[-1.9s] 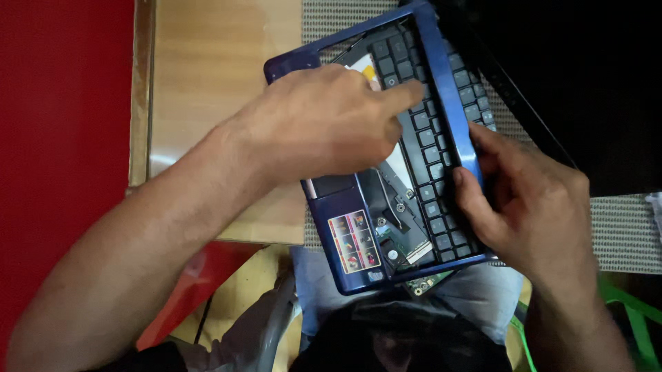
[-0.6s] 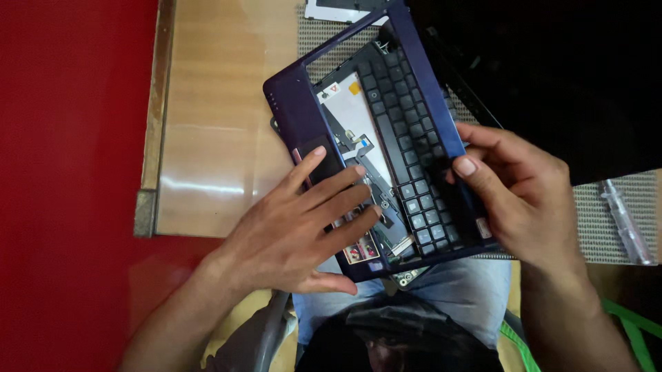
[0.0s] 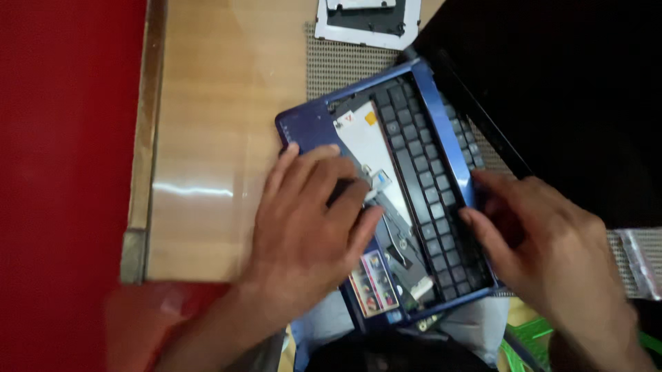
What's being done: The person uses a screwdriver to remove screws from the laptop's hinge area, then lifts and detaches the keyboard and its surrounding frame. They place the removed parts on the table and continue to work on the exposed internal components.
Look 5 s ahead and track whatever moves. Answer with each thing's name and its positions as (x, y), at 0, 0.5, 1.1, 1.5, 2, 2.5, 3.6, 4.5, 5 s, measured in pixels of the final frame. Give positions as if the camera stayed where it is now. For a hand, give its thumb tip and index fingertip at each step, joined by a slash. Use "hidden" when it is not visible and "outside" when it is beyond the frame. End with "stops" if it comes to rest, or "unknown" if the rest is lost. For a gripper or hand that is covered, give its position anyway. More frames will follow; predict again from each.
blue palmrest frame: (367, 202) (369, 198) (365, 204) (369, 194) (361, 237) (261, 300) (344, 299) outside (217, 8)
left hand: (380, 207)/(366, 190) (358, 174)/(352, 199) (350, 181)/(350, 195) (350, 189)/(344, 179) (332, 233)/(267, 157) (299, 266)/(317, 200) outside/(293, 261) outside outside
right hand: (469, 224)/(475, 179) (452, 218)/(467, 170) (447, 217)/(460, 169) (458, 216)/(467, 171) (467, 339)/(476, 275) outside outside (588, 327)/(620, 304) (525, 293)/(555, 264)

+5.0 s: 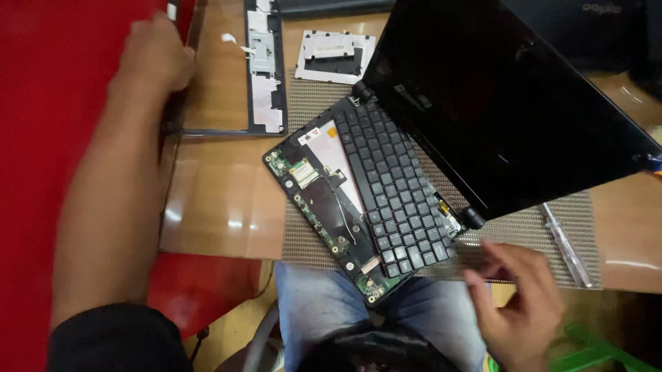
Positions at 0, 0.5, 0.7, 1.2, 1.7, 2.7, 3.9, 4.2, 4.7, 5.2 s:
black laptop keyboard: (393, 188) (393, 188) (393, 188) (393, 188) (393, 189) (419, 176) (429, 176) (421, 185) (432, 170) (444, 186)
open black laptop: (426, 150) (426, 150) (428, 146) (428, 145) (427, 150) (426, 124) (425, 129) stops
left hand: (187, 51)/(163, 26) (305, 89)/(295, 91) (331, 114)/(313, 108) (321, 110)/(310, 106) (326, 108)/(311, 112) (322, 158)/(309, 163) (387, 194)/(406, 177) (408, 207)/(415, 203) (431, 193)/(433, 187) (431, 231)/(437, 183)
right hand: (465, 272)/(487, 245) (411, 298)/(413, 296) (400, 297)/(392, 287) (394, 290)/(395, 289) (389, 290)/(399, 288) (495, 260)/(491, 252) (516, 241)/(538, 207) (484, 246)/(509, 196) (534, 199)/(527, 180) (523, 211)/(530, 189)

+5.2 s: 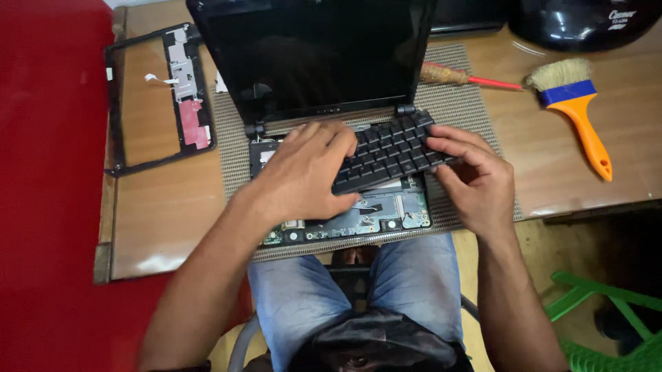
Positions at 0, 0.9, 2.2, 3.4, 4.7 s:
black laptop keyboard: (364, 159) (345, 180) (359, 172) (340, 181) (336, 182)
left hand: (355, 200)/(346, 156) (366, 211)/(337, 158) (357, 213)/(367, 146) (356, 216)/(338, 143) (362, 210)/(333, 128)
right hand: (431, 163)/(427, 142) (447, 179)/(447, 156) (432, 160)/(439, 144) (427, 175)/(425, 167) (440, 169)/(412, 178)

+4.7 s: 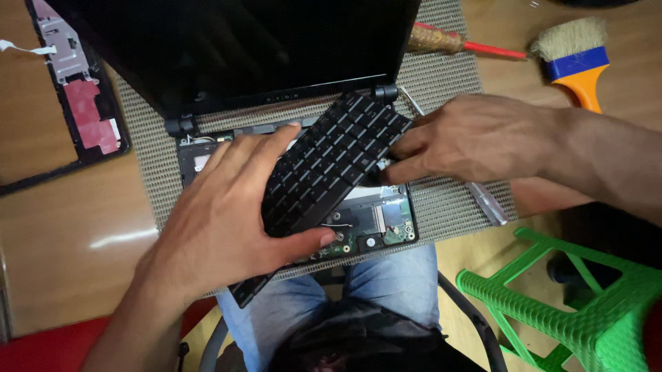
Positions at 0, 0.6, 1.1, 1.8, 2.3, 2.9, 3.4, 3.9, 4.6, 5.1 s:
black laptop keyboard: (300, 189) (300, 193) (308, 192) (306, 187) (308, 174) (305, 179) (310, 180) stops
clear-handled screwdriver: (465, 176) (465, 176) (465, 176) (465, 176) (465, 176) (465, 176) (465, 176) (595, 176) (540, 142) (523, 117)
left hand: (335, 239)/(291, 123) (332, 238)/(290, 125) (332, 234)/(295, 132) (317, 241)/(327, 159) (303, 211)/(304, 151) (310, 232)/(305, 166) (313, 216)/(303, 161) (316, 209)/(305, 155) (296, 177)/(299, 149) (293, 184)/(299, 146)
right hand: (427, 167)/(393, 177) (428, 172)/(394, 179) (444, 185)/(393, 186) (411, 160)/(403, 144) (400, 145)/(403, 136) (498, 123)/(461, 106) (458, 133)/(434, 124) (485, 138)/(486, 118) (428, 147)/(421, 151) (424, 147)/(421, 145)

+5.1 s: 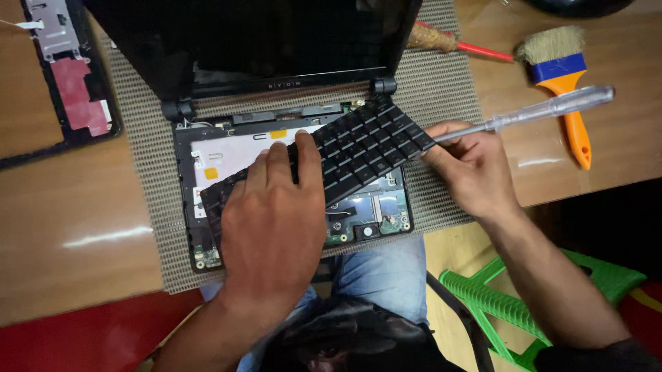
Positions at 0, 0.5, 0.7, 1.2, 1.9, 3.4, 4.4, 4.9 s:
black laptop keyboard: (313, 170) (312, 175) (311, 176) (313, 175) (313, 174) (310, 177) (305, 189) (301, 187)
clear-handled screwdriver: (512, 118) (520, 115) (518, 110) (526, 130) (525, 221) (492, 118) (452, 134) (536, 159)
left hand: (292, 176)/(300, 138) (294, 178)/(298, 140) (293, 181)/(298, 140) (294, 180)/(299, 141) (294, 179)/(302, 141) (288, 188)/(299, 147) (377, 185)/(366, 189) (376, 188)/(360, 196)
right hand: (418, 145)/(415, 143) (419, 139)/(414, 138) (417, 141)/(411, 141) (423, 153)/(419, 150) (416, 196)/(416, 185) (446, 167)/(457, 190) (442, 166)/(467, 193) (440, 169)/(444, 165)

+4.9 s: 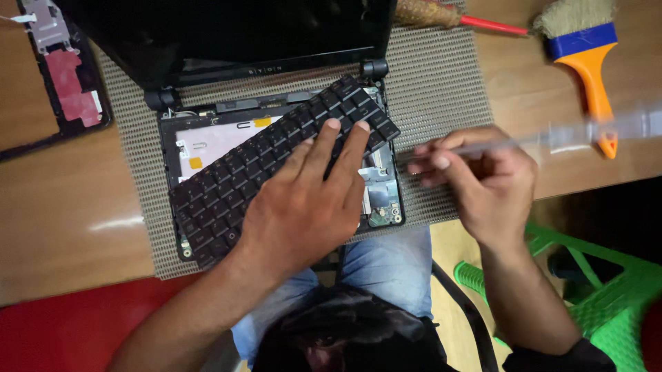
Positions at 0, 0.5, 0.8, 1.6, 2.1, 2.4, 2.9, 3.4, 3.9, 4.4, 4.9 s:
black laptop keyboard: (282, 172) (281, 171) (280, 165) (277, 166) (260, 172) (222, 131) outside (32, 46) (50, 54) (29, 40) outside
clear-handled screwdriver: (538, 139) (514, 180) (507, 183) (489, 91) (429, 123) (431, 136) stops
left hand: (359, 173)/(346, 181) (359, 173)/(351, 175) (356, 171)/(347, 177) (346, 169)/(346, 163) (330, 168)/(334, 157) (234, 163)/(228, 160) outside outside outside outside outside
right hand: (435, 153)/(438, 148) (403, 170)/(403, 164) (402, 172)/(403, 165) (434, 155)/(452, 185) (422, 172)/(461, 197) (416, 173)/(452, 193) (456, 162)/(483, 186) (459, 161)/(491, 191) (456, 160)/(490, 191) (461, 155)/(487, 188) (465, 149)/(485, 183)

